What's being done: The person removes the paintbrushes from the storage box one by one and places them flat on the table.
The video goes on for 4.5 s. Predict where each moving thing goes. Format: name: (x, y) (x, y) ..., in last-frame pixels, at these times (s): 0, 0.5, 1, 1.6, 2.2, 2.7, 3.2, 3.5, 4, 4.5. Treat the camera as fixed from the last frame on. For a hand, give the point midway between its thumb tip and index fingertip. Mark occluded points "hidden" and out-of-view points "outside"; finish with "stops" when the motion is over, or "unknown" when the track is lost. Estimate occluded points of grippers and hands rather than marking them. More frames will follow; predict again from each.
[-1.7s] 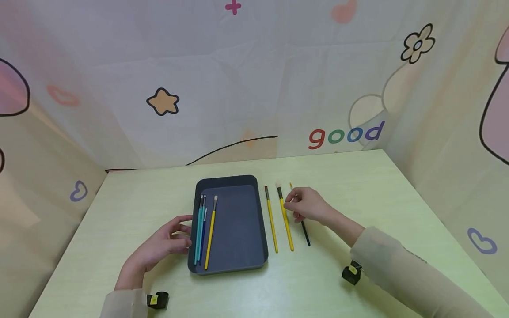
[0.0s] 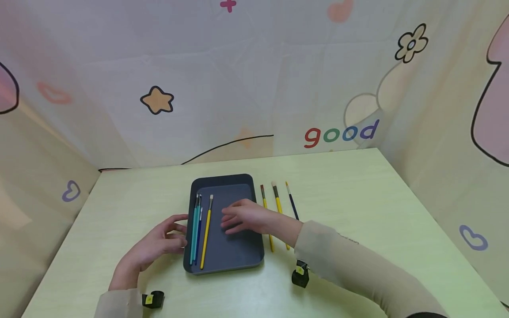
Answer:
yellow paintbrush with pale bristles: (207, 232) (207, 232) (198, 232) (193, 232) (194, 233) (198, 230) (204, 227) (207, 226) (216, 223) (232, 220)
right hand: (228, 208) (217, 214) (205, 216) (200, 221) (201, 222) (204, 219) (209, 216) (212, 214) (220, 210) (235, 209)

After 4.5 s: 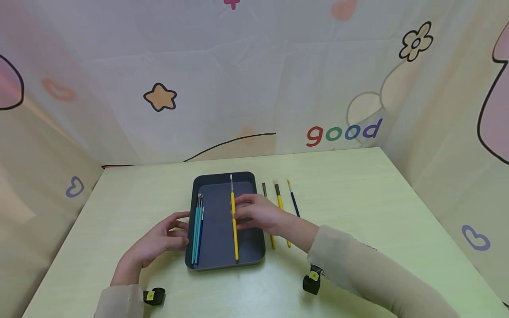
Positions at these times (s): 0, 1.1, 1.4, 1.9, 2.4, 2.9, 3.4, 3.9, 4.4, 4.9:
yellow paintbrush with pale bristles: (234, 217) (291, 207) (302, 205) (306, 207) (309, 207) stops
right hand: (237, 206) (290, 196) (300, 194) (303, 197) (306, 199) (308, 201) (308, 199) (303, 190) (284, 188) (264, 196)

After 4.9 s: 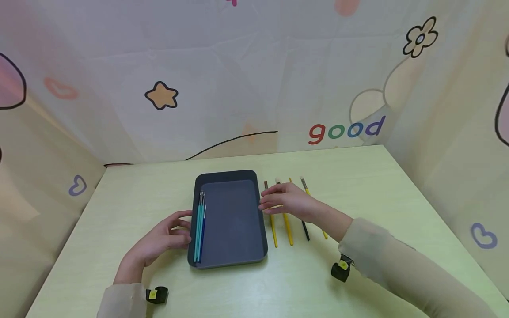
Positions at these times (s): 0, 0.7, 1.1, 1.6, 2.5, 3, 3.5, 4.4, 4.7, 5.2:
teal paintbrush: (200, 226) (200, 226) (200, 226) (200, 226) (198, 226) (199, 226) (202, 226) (214, 221) (223, 221) (238, 221)
right hand: (266, 195) (240, 204) (230, 211) (218, 215) (205, 218) (205, 217) (208, 217) (219, 212) (227, 212) (241, 212)

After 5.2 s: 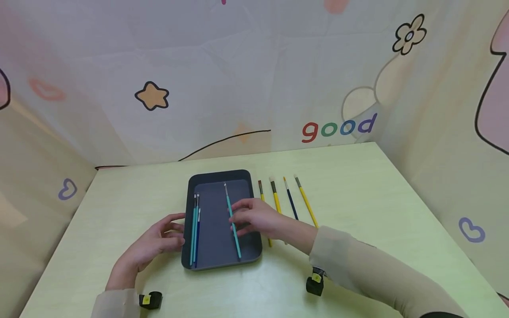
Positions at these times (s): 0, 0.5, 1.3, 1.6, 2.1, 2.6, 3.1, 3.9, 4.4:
teal paintbrush: (232, 221) (250, 219) (268, 214) (278, 209) (295, 205) (309, 200) (316, 202) stops
right hand: (235, 212) (252, 209) (269, 205) (278, 202) (294, 196) (307, 192) (314, 194) (316, 197) (318, 197)

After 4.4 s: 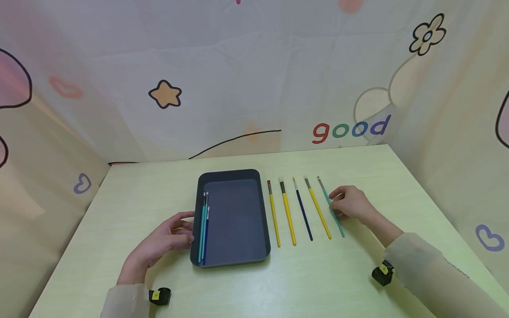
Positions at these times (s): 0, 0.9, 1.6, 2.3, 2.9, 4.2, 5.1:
right hand: (327, 199) (320, 190) (293, 192) (261, 195) (239, 211) (210, 217) (208, 221)

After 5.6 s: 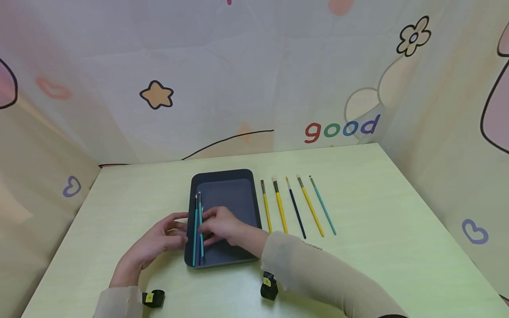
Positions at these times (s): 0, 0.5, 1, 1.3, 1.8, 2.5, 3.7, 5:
teal paintbrush: (201, 224) (208, 223) (219, 222) (229, 219) (258, 205) (296, 193) (332, 196) (336, 202)
right hand: (205, 220) (212, 218) (223, 218) (232, 215) (260, 201) (296, 190) (329, 194) (332, 201)

